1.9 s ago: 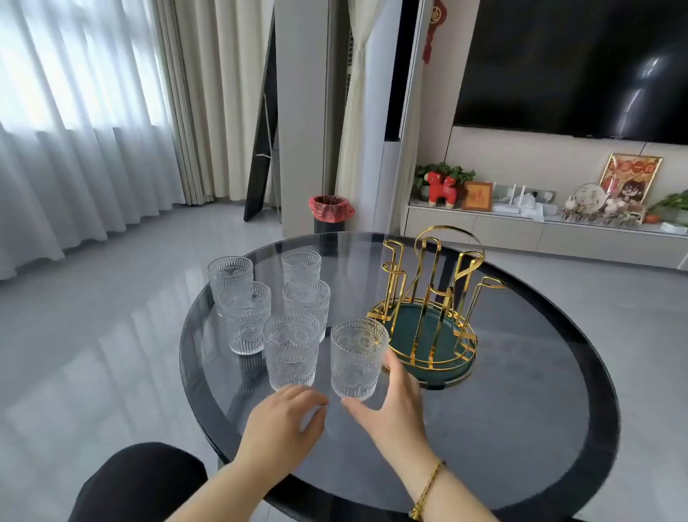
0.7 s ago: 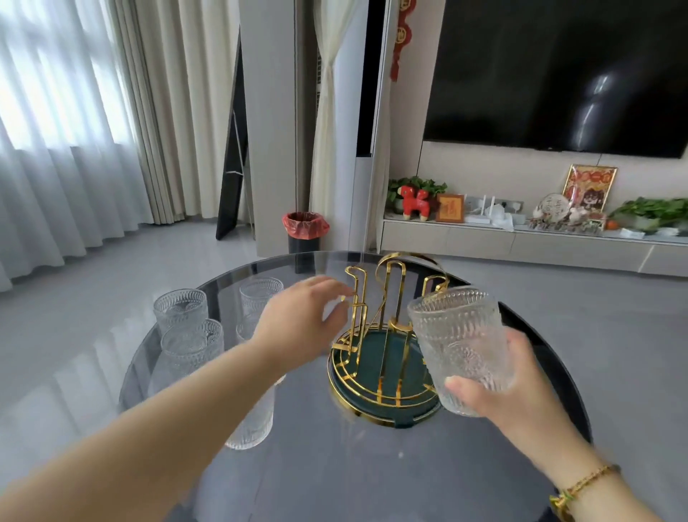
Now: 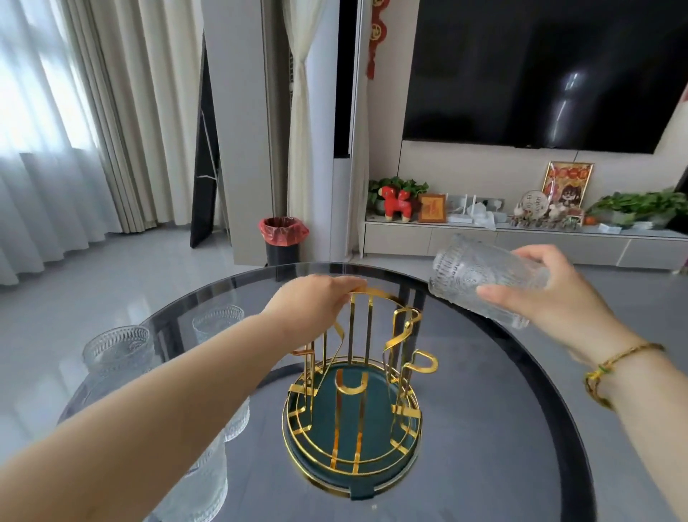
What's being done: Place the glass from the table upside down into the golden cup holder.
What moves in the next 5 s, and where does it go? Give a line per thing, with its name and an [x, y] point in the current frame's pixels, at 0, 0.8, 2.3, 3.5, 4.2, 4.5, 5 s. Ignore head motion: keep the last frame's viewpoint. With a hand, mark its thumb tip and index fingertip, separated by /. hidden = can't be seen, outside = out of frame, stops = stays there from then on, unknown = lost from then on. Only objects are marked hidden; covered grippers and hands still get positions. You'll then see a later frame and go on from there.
clear ribbed glass: [487, 282] [345, 286] [347, 305] stops
clear ribbed glass: [191, 481] [191, 481] [191, 481] [193, 461] [273, 484] [381, 429] [469, 303]
left hand: [347, 286]/[365, 268] [306, 299]/[336, 285] [326, 275]/[337, 264] outside [154, 476]/[170, 440] [268, 370]/[274, 318] [342, 306]/[338, 258]
right hand: [474, 286]/[502, 249] [327, 293]/[334, 236] [383, 275]/[390, 253] [153, 521]/[214, 441] outside/[289, 464] [381, 511]/[407, 411] [461, 303]/[486, 243]

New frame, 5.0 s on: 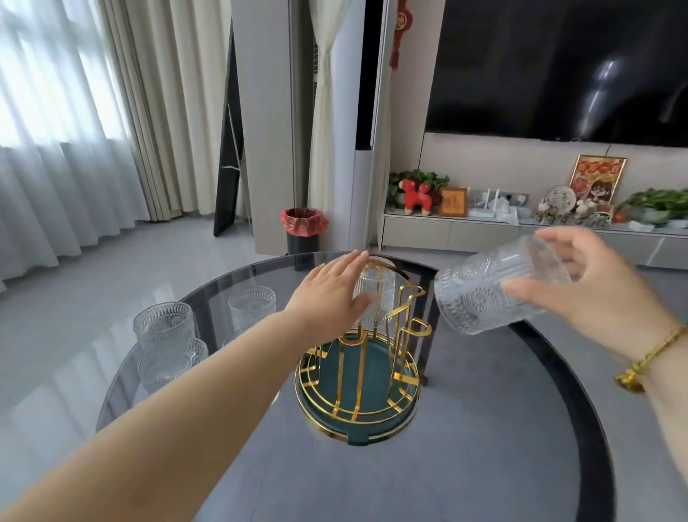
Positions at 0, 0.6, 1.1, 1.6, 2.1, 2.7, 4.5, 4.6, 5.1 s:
clear ribbed glass: [501, 284] [424, 274] [412, 312] [412, 312] [369, 317] stops
clear ribbed glass: [257, 376] [257, 376] [257, 376] [257, 376] [257, 376] [257, 376] [435, 314] [445, 305] [386, 345]
left hand: [374, 287]/[370, 242] [369, 291]/[369, 246] [369, 294]/[369, 245] [364, 293]/[369, 246] [298, 339]/[304, 308] [195, 492]/[196, 457] [324, 317]/[324, 285] [315, 309]/[319, 296] [274, 317]/[286, 305]
right hand: [493, 285]/[519, 228] [407, 271]/[418, 225] [393, 312]/[398, 270] [392, 311]/[399, 267] [386, 311]/[384, 274] [232, 419]/[270, 364] [432, 367]/[445, 282] [444, 313]/[456, 237] [368, 344]/[368, 286]

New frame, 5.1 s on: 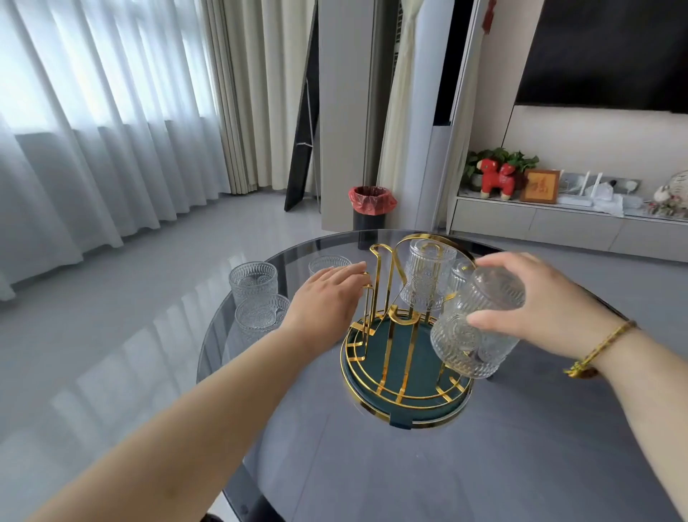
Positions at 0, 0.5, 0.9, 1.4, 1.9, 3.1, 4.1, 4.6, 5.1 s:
clear ribbed glass: [478, 322] [468, 343] [467, 333] stops
clear ribbed glass: [264, 323] [264, 323] [264, 323] [264, 323] [264, 323] [317, 293] [375, 210] [367, 258] [368, 265]
left hand: [359, 282]/[369, 273] [358, 290]/[369, 269] [363, 284]/[370, 260] [339, 345]/[339, 314] [254, 411]/[256, 403] [290, 392]/[295, 381] [355, 383]/[362, 356] [352, 390]/[360, 360] [353, 397]/[361, 364]
right hand: [459, 318]/[461, 259] [446, 331]/[452, 280] [447, 318]/[448, 273] [442, 332]/[443, 310] [283, 388]/[310, 336] [305, 347]/[342, 271] [359, 217]/[370, 177] [357, 268]/[357, 226] [358, 267]/[357, 228]

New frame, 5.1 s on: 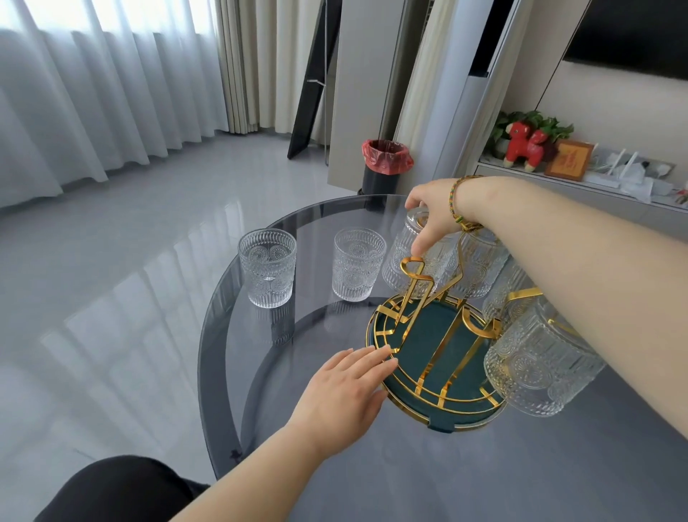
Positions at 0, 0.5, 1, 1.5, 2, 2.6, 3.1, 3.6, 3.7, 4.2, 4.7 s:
clear ribbed glass: [357, 264] [357, 264] [357, 264] [358, 257] [342, 270] [484, 305] [574, 304] [468, 337] [462, 341] [460, 353] [466, 353]
left hand: [383, 403]/[396, 367] [313, 397]/[320, 358] [273, 360]/[273, 332] [272, 364]/[273, 336] [271, 358]/[273, 333] [306, 359]/[314, 327] [367, 372]/[388, 336] [365, 374]/[389, 337] [366, 374]/[388, 337] [368, 376]/[387, 339] [276, 350]/[283, 324]
right hand: [405, 253]/[403, 201] [369, 236]/[364, 204] [315, 304]/[366, 279] [327, 271]/[380, 262] [311, 285]/[357, 268] [460, 381]/[510, 276] [562, 335]/[561, 212] [459, 354]/[445, 261] [452, 357]/[438, 269] [446, 360]/[432, 273] [302, 347]/[298, 304]

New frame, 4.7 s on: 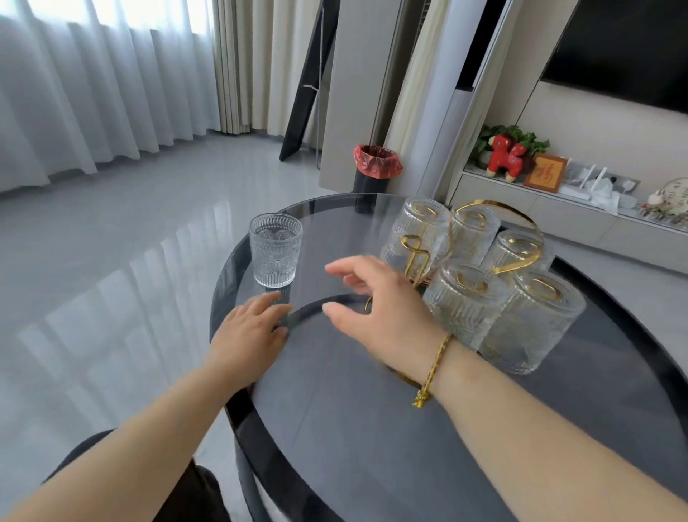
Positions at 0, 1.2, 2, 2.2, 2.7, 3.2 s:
clear ribbed glass: [275, 250] [288, 240] [429, 192] [426, 191] [417, 233] [400, 271]
left hand: [284, 323]/[290, 299] [270, 323]/[268, 309] [333, 343]/[331, 317] stops
right hand: [320, 303]/[316, 267] [258, 269]/[295, 236] [423, 195]/[458, 135] [417, 179]/[446, 128] [399, 227]/[410, 170] [386, 265]/[394, 211]

